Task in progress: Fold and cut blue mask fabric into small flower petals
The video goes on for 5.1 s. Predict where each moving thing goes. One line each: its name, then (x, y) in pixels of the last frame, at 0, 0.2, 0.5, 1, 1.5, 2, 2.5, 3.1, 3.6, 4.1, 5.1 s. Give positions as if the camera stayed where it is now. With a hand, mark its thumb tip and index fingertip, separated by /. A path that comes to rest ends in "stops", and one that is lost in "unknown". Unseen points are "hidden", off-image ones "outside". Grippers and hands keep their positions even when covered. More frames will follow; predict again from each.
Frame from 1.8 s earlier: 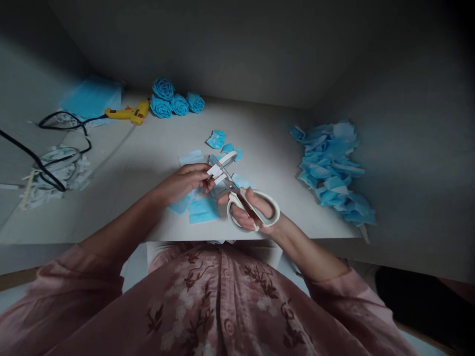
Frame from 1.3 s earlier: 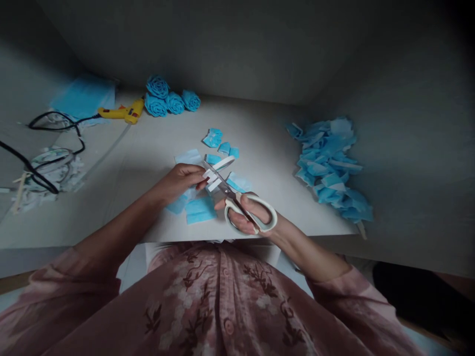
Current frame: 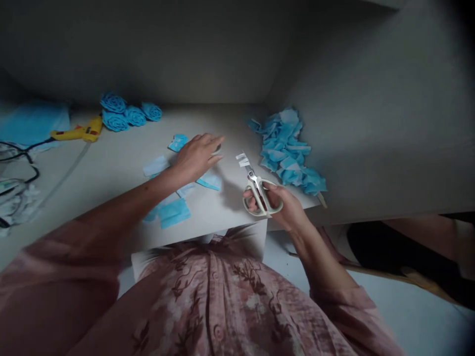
white-handled scissors: (257, 187) (248, 188) (230, 200) (229, 204) (234, 176) (232, 188) stops
small white tape piece: hidden hidden hidden hidden hidden (221, 159) (219, 167) (209, 160) (210, 167) (216, 170) hidden
left hand: (221, 159)/(225, 147) (231, 195)/(232, 184) (229, 216)/(226, 214) (225, 226)/(233, 217) (196, 203)/(202, 192) (187, 162)/(192, 152) (206, 158)/(210, 150) (204, 160)/(206, 143) (207, 162)/(208, 151) (210, 165)/(210, 152) (187, 163)/(190, 158)
right hand: (264, 183)/(249, 186) (259, 182)/(242, 192) (235, 197)/(232, 200) (239, 200)/(233, 198) (244, 174)/(241, 174) (237, 177)/(232, 178) (238, 182)/(232, 182) (240, 178)/(236, 178) (241, 169)/(239, 169) (221, 168)/(224, 172) (231, 162)/(237, 165)

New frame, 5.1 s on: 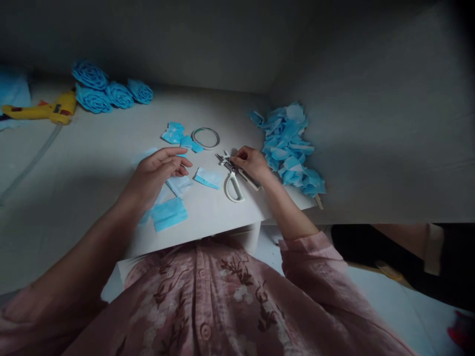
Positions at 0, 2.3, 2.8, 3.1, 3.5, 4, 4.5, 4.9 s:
blue and white mask fabric piece: (144, 155) (144, 155) (135, 147) (147, 144) (142, 150) (151, 158) (154, 164) (156, 163)
left hand: (184, 159)/(187, 153) (45, 281)/(49, 293) (27, 251)/(50, 246) (138, 174)/(150, 171) (152, 145)/(155, 141) (160, 163)/(152, 130) (169, 169)/(166, 139) (172, 173)/(165, 139)
right hand: (230, 158)/(237, 161) (163, 147)/(156, 148) (148, 145)/(145, 145) (157, 139)/(148, 126) (150, 150)/(141, 132) (163, 145)/(170, 163) (157, 155)/(173, 160) (175, 135)/(170, 153)

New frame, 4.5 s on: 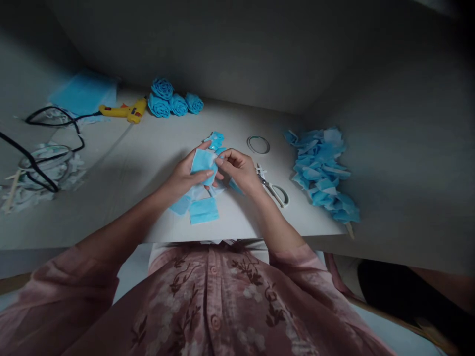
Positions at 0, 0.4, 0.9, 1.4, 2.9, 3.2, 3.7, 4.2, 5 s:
blue and white mask fabric piece: (204, 165) (205, 165) (203, 163) (205, 165) (205, 164) (206, 165) (214, 156) (224, 155) (206, 162)
left hand: (216, 171)/(213, 145) (216, 175)/(211, 145) (214, 172)/(211, 143) (215, 175)/(212, 147) (216, 174)/(210, 143) (216, 176)/(214, 146) (215, 171)/(209, 143) (202, 160)/(203, 147) (204, 155)/(205, 161)
right hand: (213, 159)/(219, 165) (231, 144)/(216, 158) (219, 157)/(217, 145) (218, 158)/(217, 147) (216, 161)/(211, 147) (215, 161)/(211, 150) (227, 149)/(222, 143) (231, 147)/(227, 141) (211, 169)/(202, 161)

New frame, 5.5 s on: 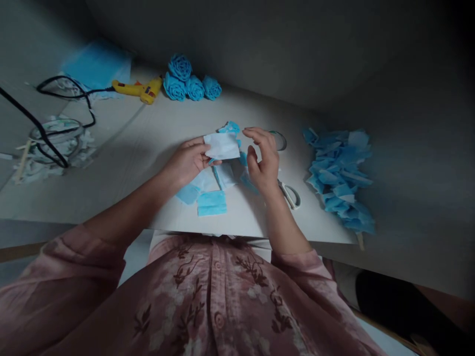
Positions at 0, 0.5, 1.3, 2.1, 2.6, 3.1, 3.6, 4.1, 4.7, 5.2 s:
blue and white mask fabric piece: (222, 146) (221, 146) (225, 146) (224, 150) (229, 142) (224, 153) (229, 170) (226, 169) (224, 166) (224, 159)
left hand: (212, 146)/(216, 142) (214, 148)/(220, 141) (213, 133)/(221, 143) (220, 159)/(221, 136) (228, 150)/(230, 148) (225, 156)/(219, 165) (225, 170)/(213, 179) (223, 164)/(214, 175) (224, 161)/(218, 169) (222, 154)/(216, 165)
right hand: (251, 150)/(239, 134) (230, 154)/(230, 156) (233, 148)/(235, 144) (236, 149)/(233, 132) (231, 150)/(232, 129) (228, 158)/(228, 130) (224, 162)/(219, 149) (225, 161)/(223, 159) (227, 159)/(225, 162) (241, 147)/(230, 141)

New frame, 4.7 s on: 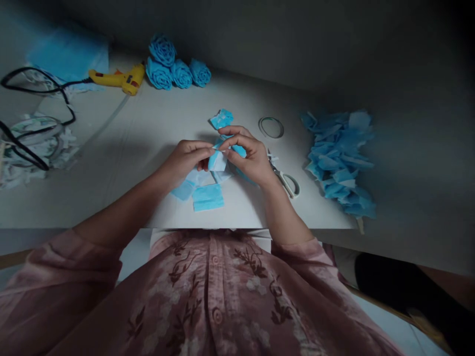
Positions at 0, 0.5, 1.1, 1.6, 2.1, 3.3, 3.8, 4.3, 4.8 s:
blue and white mask fabric piece: (218, 157) (218, 151) (221, 151) (219, 154) (211, 142) (214, 144) (214, 139) (213, 142) (213, 138)
left hand: (218, 153)/(212, 161) (215, 145)/(210, 157) (219, 144)/(213, 156) (218, 146)/(212, 154) (210, 136)/(204, 144) (210, 142)/(210, 148) (213, 141)/(211, 148) (208, 136)/(205, 143) (212, 140)/(209, 146)
right hand: (220, 150)/(219, 153) (233, 135)/(222, 130) (218, 143)/(231, 152) (213, 149)/(223, 151) (217, 156)/(209, 130) (211, 157)/(208, 159) (216, 145)/(216, 146) (208, 161)/(206, 139) (211, 151)/(211, 154)

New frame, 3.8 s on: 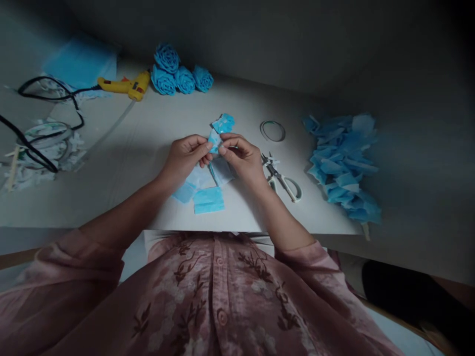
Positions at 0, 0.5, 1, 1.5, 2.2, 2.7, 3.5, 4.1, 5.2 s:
left hand: (214, 144)/(212, 151) (209, 140)/(206, 147) (213, 144)/(210, 150) (213, 145)/(213, 151) (217, 151)/(210, 158) (216, 155)/(213, 159) (212, 148)/(210, 158) (215, 151)/(209, 160) (212, 147)/(209, 159)
right hand: (216, 148)/(217, 149) (209, 165)/(207, 142) (211, 154)/(212, 157) (214, 149)/(216, 135) (217, 147)/(220, 151) (222, 142)/(223, 148) (215, 149)/(215, 137) (220, 143)/(223, 154) (306, 102)/(292, 119)

